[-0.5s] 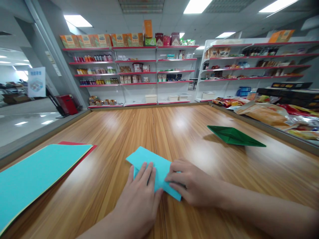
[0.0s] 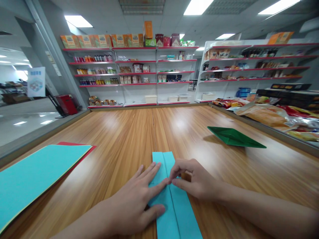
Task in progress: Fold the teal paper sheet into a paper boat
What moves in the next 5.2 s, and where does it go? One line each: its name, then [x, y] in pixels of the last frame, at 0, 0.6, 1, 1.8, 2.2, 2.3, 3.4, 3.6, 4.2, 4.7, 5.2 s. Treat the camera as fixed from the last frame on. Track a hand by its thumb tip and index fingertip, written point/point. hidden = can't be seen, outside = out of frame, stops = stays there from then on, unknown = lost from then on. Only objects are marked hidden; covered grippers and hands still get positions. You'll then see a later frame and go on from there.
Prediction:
folded teal paper: [165, 191] [165, 196] [165, 196] [167, 197] [169, 200] [169, 201] [170, 201] [170, 201] [168, 192] [167, 193] [157, 183]
left hand: [165, 210]/[172, 178] [160, 233]/[172, 195] unknown
right hand: [173, 182]/[172, 181] [173, 187]/[177, 187] [172, 174]/[176, 175] [173, 162]/[172, 155] [173, 196]/[161, 156] [174, 196]/[161, 156] [177, 158]/[170, 142] [176, 161]/[170, 145] [172, 187]/[164, 152] [172, 199]/[164, 154] [173, 193]/[163, 160]

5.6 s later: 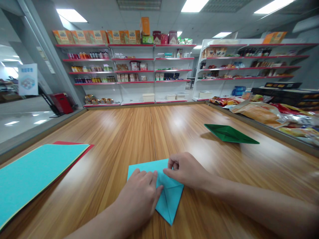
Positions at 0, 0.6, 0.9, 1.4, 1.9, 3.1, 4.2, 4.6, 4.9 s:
folded teal paper: [161, 183] [166, 186] [165, 186] [166, 186] [166, 185] [164, 186] [158, 171] [149, 159] [142, 153]
left hand: [161, 186]/[159, 184] [165, 190]/[166, 176] [165, 189]/[165, 175] [165, 190]/[165, 174] [164, 190]/[165, 175] [161, 187]/[165, 180] [157, 167]/[159, 172] [149, 162]/[152, 169] [142, 157]/[145, 165]
right hand: [167, 170]/[171, 173] [174, 175]/[179, 183] [180, 175]/[187, 184] [186, 175]/[193, 184] [192, 173]/[200, 182] [170, 186]/[168, 177] [172, 165]/[171, 168] [174, 161]/[171, 164] [177, 154]/[174, 158]

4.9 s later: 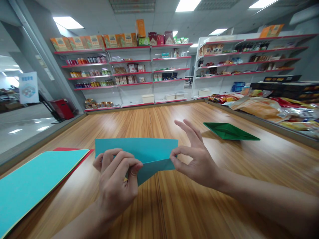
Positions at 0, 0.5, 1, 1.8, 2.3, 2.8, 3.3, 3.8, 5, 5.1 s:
folded teal paper: [138, 157] [133, 154] [147, 155] [156, 162] [157, 161] [149, 157] [156, 159] [157, 164] [144, 161] [144, 161]
left hand: [137, 161]/[141, 168] [131, 155]/[133, 163] [141, 161]/[144, 166] [151, 173]/[157, 176] [153, 173]/[160, 173] [143, 167]/[151, 171] [152, 170]/[158, 174] [150, 175]/[158, 177] [136, 172]/[145, 174] [135, 173]/[145, 174]
right hand: [173, 156]/[171, 160] [183, 153]/[182, 153] [177, 158]/[175, 159] [172, 173]/[167, 177] [173, 172]/[168, 176] [176, 159]/[173, 162] [169, 171]/[165, 173] [169, 174]/[168, 176] [175, 163]/[175, 164] [176, 163]/[176, 164]

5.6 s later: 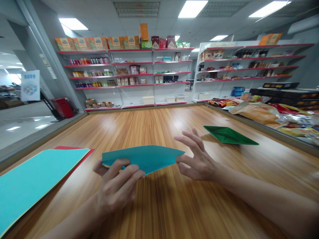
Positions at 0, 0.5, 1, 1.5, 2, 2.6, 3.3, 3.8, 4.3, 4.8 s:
folded teal paper: [144, 160] [139, 157] [159, 167] [155, 165] [156, 163] [158, 168] [157, 166] [157, 167] [153, 164] [148, 161]
left hand: [137, 171]/[143, 174] [133, 165]/[140, 169] [151, 182]/[157, 183] [145, 177]/[154, 180] [148, 178]/[157, 179] [150, 181]/[158, 182] [149, 176]/[157, 178] [149, 181]/[157, 180] [145, 176]/[154, 177] [140, 170]/[148, 173]
right hand: [181, 162]/[180, 162] [183, 158]/[182, 159] [170, 180]/[171, 182] [173, 173]/[172, 174] [170, 175]/[171, 178] [168, 178]/[169, 181] [167, 175]/[168, 177] [166, 178]/[167, 179] [170, 171]/[170, 173] [173, 164]/[174, 166]

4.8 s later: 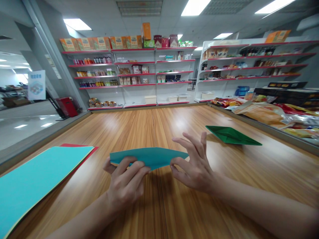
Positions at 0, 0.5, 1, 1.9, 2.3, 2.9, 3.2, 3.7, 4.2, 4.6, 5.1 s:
folded teal paper: [151, 159] [139, 144] [162, 163] [164, 158] [167, 155] [171, 150] [173, 147] [163, 156] [163, 155] [166, 154] [169, 149]
left hand: [143, 168]/[150, 170] [137, 147]/[139, 153] [161, 167]/[164, 175] [156, 161]/[157, 170] [148, 157]/[148, 165] [138, 151]/[138, 156] [129, 144]/[133, 144] [165, 166]/[165, 172] [160, 164]/[160, 172] [153, 160]/[153, 167] [146, 153]/[146, 159]
right hand: [174, 162]/[176, 165] [182, 154]/[179, 153] [170, 168]/[169, 170] [178, 161]/[177, 168] [181, 157]/[180, 163] [184, 153]/[184, 157] [185, 149]/[186, 154] [175, 165]/[174, 168] [175, 164]/[173, 169] [179, 161]/[176, 166] [181, 154]/[181, 159]

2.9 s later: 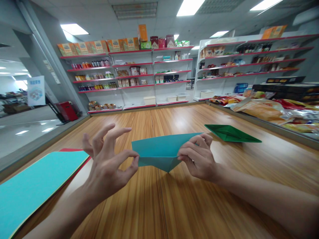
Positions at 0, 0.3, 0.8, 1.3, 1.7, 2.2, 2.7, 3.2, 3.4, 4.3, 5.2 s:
folded teal paper: [168, 151] [171, 147] [160, 157] [160, 156] [163, 155] [167, 150] [173, 145] [165, 153] [163, 156] [160, 158] [150, 162]
left hand: [135, 153]/[135, 159] [125, 146]/[129, 146] [162, 168]/[162, 174] [157, 166]/[157, 174] [150, 161]/[150, 169] [143, 155]/[143, 161] [131, 148]/[133, 153] [155, 163]/[153, 168] [158, 166]/[157, 172] [152, 165]/[158, 173] [139, 155]/[141, 156]
right hand: [182, 153]/[182, 158] [183, 149]/[183, 154] [173, 166]/[171, 169] [173, 165]/[171, 170] [177, 162]/[174, 167] [179, 155]/[178, 160] [184, 148]/[184, 152] [174, 163]/[173, 164] [172, 168]/[172, 168] [171, 167]/[172, 167] [180, 157]/[172, 150]

